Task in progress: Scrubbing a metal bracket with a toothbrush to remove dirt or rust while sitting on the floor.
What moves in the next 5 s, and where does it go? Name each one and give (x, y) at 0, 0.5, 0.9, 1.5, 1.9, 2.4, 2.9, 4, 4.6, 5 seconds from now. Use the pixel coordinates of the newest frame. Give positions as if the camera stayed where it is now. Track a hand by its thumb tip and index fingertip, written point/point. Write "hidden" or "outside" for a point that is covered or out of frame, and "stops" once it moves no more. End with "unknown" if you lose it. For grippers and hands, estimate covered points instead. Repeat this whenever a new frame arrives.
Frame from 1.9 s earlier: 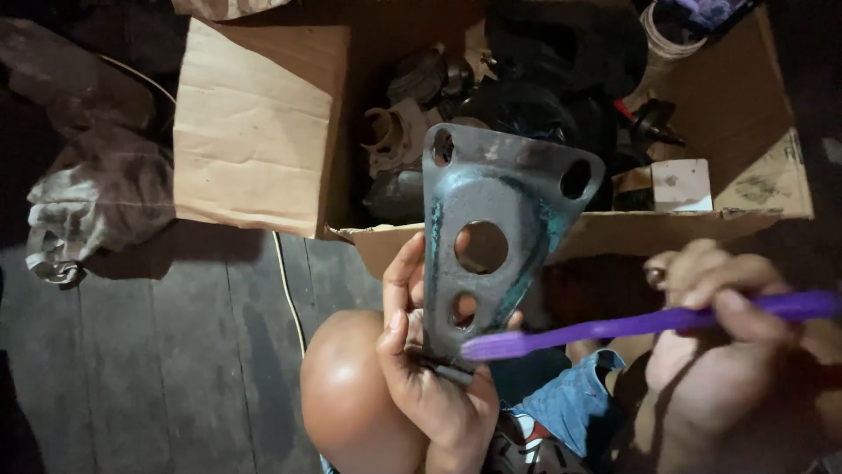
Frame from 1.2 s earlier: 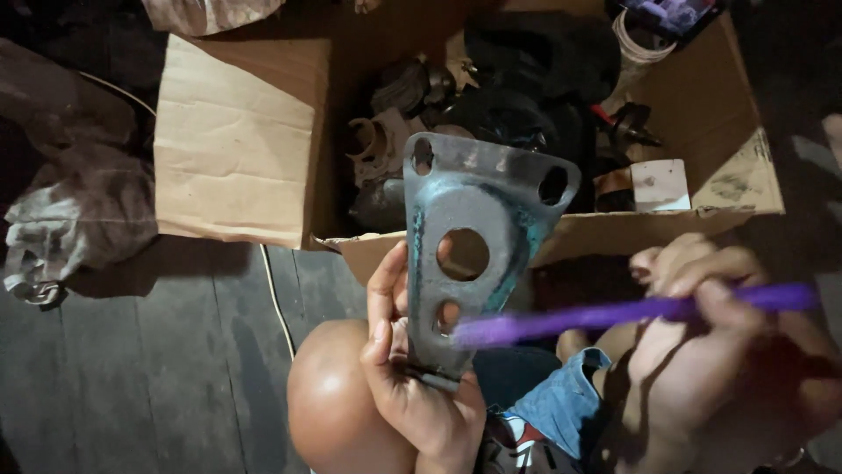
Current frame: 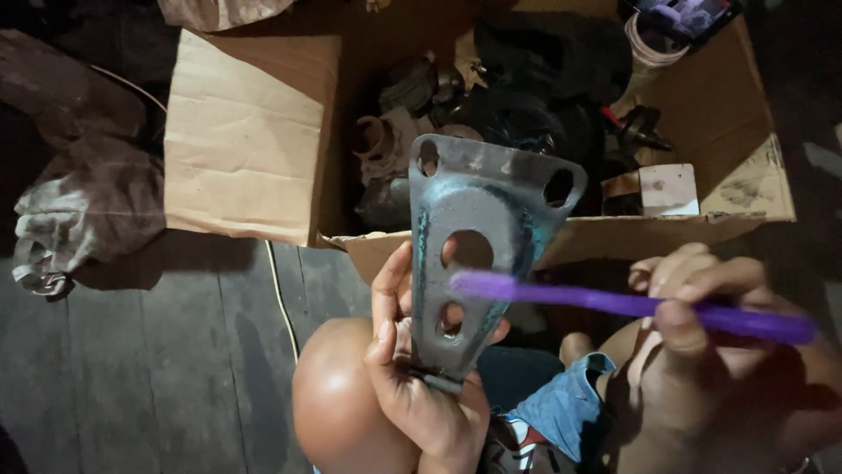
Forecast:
triangular metal bracket: (476, 241) (477, 241) (479, 240) (480, 239) (478, 244) (479, 238) (480, 241) (472, 243) (492, 237) (494, 238)
purple toothbrush: (631, 305) (691, 290) (686, 304) (694, 283) (661, 285) (595, 324) (647, 271) (634, 290) (687, 266) (650, 291)
left hand: (384, 325)/(402, 243) (386, 324)/(404, 245) (389, 323)/(406, 243) (388, 323)/(406, 241) (389, 325)/(403, 244) (391, 320)/(407, 241) (392, 322)/(408, 243) (392, 324)/(403, 246) (404, 320)/(421, 243) (413, 317)/(428, 240)
right hand: (672, 307)/(699, 294) (719, 293)/(726, 293) (682, 310)/(699, 302) (717, 280)/(722, 284) (688, 276)/(698, 272) (642, 297)/(649, 292) (678, 272)/(688, 265) (663, 275)/(674, 269) (706, 269)/(722, 258) (682, 284)/(697, 269)

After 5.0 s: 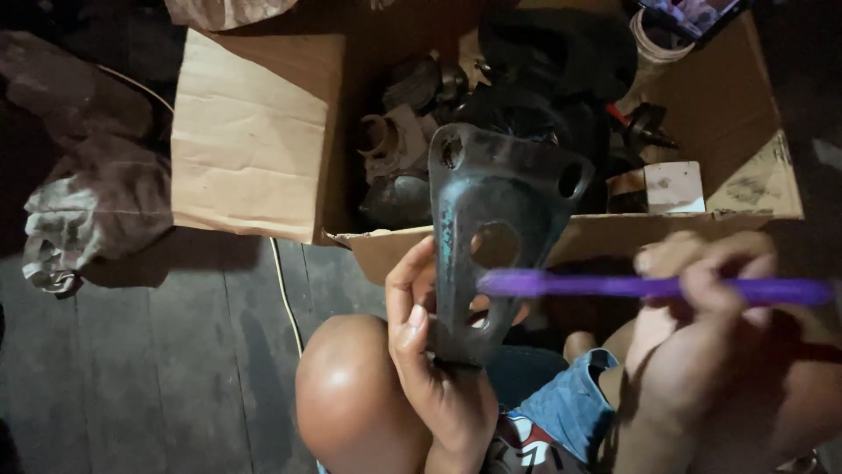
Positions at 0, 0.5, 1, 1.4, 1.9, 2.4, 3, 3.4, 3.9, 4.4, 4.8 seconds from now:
purple toothbrush: (654, 287) (675, 286) (625, 317) (647, 301) (652, 313) (657, 280) (631, 252) (654, 230) (612, 269) (638, 258) (596, 294)
right hand: (686, 280)/(702, 265) (708, 278)/(719, 263) (672, 288)/(687, 278) (685, 278)/(696, 265) (681, 295)/(695, 283) (687, 276)/(709, 259) (684, 263)/(675, 247) (688, 255)/(677, 239) (666, 268)/(654, 261) (678, 272)/(663, 267) (649, 281)/(629, 278)

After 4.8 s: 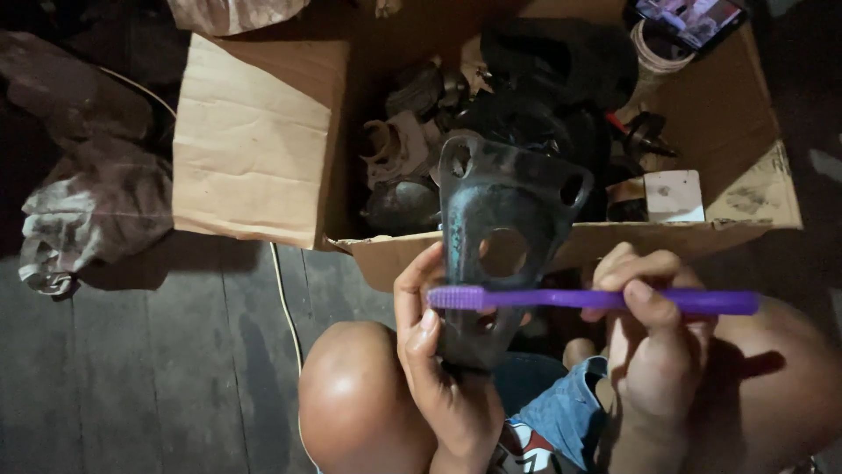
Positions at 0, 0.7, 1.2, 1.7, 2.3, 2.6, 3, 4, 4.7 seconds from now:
triangular metal bracket: (501, 237) (501, 238) (514, 243) (515, 240) (518, 241) (522, 240) (528, 242) stops
purple toothbrush: (595, 299) (611, 280) (646, 260) (638, 263) (624, 276) (605, 287) (657, 252) (666, 244) (659, 250)
left hand: (428, 317)/(441, 243) (424, 318)/(437, 243) (434, 317)/(452, 244) (433, 316)/(456, 240) (436, 315)/(460, 241) (436, 315)/(464, 240) (441, 316)/(468, 239) stops
right hand: (646, 286)/(627, 283) (659, 273)/(645, 269) (678, 270)/(667, 264) (684, 270)/(673, 266) (670, 273)/(661, 268) (654, 275)/(643, 276) (697, 262)/(692, 259) (700, 261)/(688, 253) (687, 264)/(679, 259)

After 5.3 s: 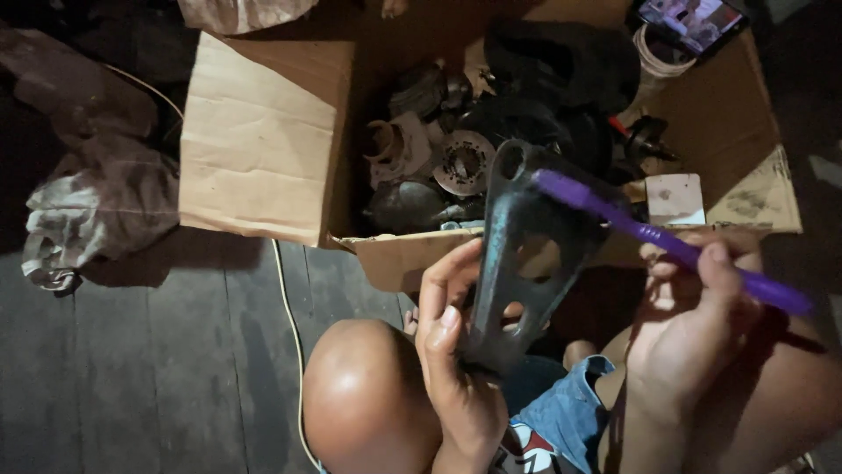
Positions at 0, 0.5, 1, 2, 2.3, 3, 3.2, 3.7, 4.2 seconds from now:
purple toothbrush: (670, 244) (603, 296) (675, 248) (651, 280) (656, 278) (624, 287) (670, 258) (659, 255) (622, 304)
right hand: (697, 258)/(685, 256) (655, 282)/(639, 283) (705, 266)/(703, 256) (680, 283)/(678, 274) (687, 279)/(682, 274) (673, 274)/(673, 272) (698, 271)/(697, 263) (701, 262)/(700, 256) (667, 287)/(666, 285)

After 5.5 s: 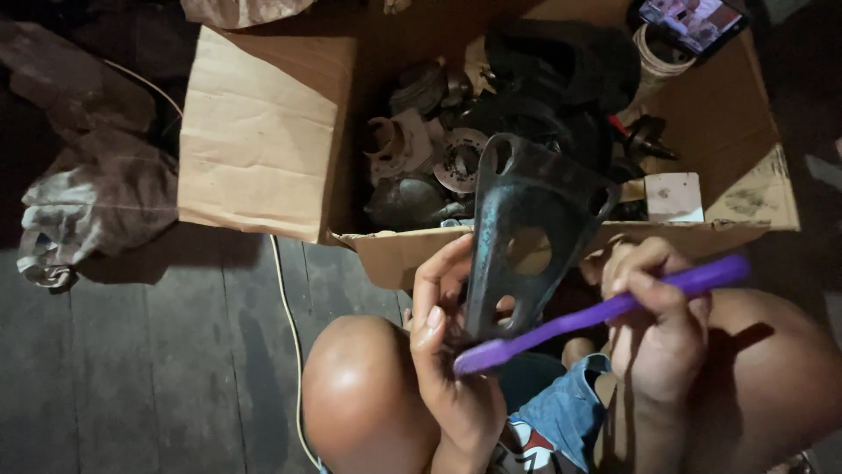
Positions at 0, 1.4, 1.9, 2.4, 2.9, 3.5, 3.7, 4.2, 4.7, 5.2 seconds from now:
triangular metal bracket: (528, 238) (520, 237) (500, 236) (511, 238) (531, 244) (560, 264) (535, 315) (464, 420) (480, 420) (609, 314)
purple toothbrush: (605, 312) (674, 278) (642, 284) (658, 277) (645, 321) (630, 325) (592, 343) (586, 333) (579, 409) (705, 321)
left hand: (433, 310)/(469, 236) (427, 313)/(461, 234) (417, 318)/(443, 236) (420, 319)/(446, 241) (435, 326)/(466, 245) (443, 322)/(493, 243) (389, 370)/(455, 292) outside/(402, 386) outside/(405, 421) (542, 433)/(531, 294)
right hand: (647, 284)/(638, 284) (711, 265)/(703, 268) (684, 277)/(679, 277) (696, 270)/(691, 276) (690, 288)/(680, 295) (695, 334)/(667, 316) (621, 367)/(613, 345) (623, 371)/(616, 342) (629, 416)/(619, 400) (734, 374)/(742, 358)

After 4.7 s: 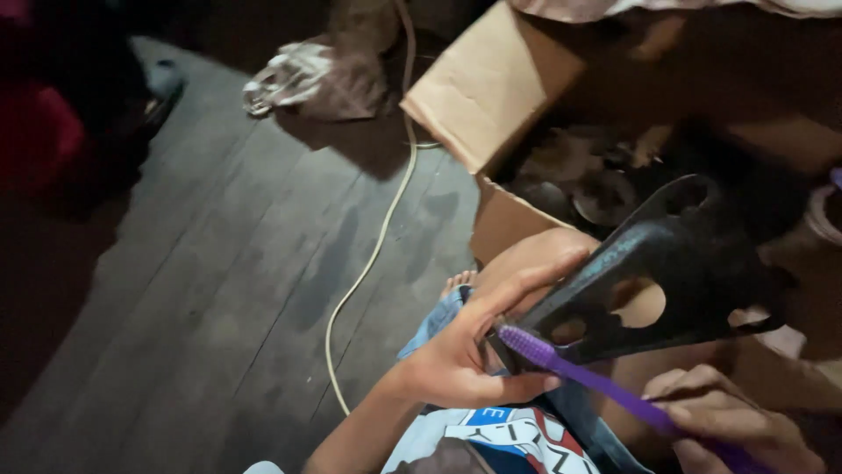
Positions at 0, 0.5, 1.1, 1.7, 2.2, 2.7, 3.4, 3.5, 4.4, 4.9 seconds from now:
triangular metal bracket: (642, 286) (746, 306) (715, 294) (710, 284) (709, 292) (691, 290) (699, 280) stops
purple toothbrush: (641, 408) (792, 409) (752, 402) (697, 402) (805, 392) (694, 395) (746, 390) (774, 388) (753, 384) (757, 369)
left hand: (547, 387)/(577, 266) (637, 365)/(681, 267) (635, 348)/(662, 264) (634, 341)/(658, 253) (634, 343)/(659, 261) (623, 343)/(641, 257) (625, 338)/(648, 254) (624, 338)/(652, 257) (638, 342)/(662, 252) (636, 342)/(660, 252)
right hand: (687, 435)/(687, 414) (802, 464)/(816, 455) (777, 439)/(782, 426) (764, 429)/(734, 411) (827, 435)/(813, 417) (751, 426)/(723, 412) (783, 419)/(764, 402) (803, 422)/(779, 408) (801, 417)/(780, 404) (808, 406)/(797, 399)

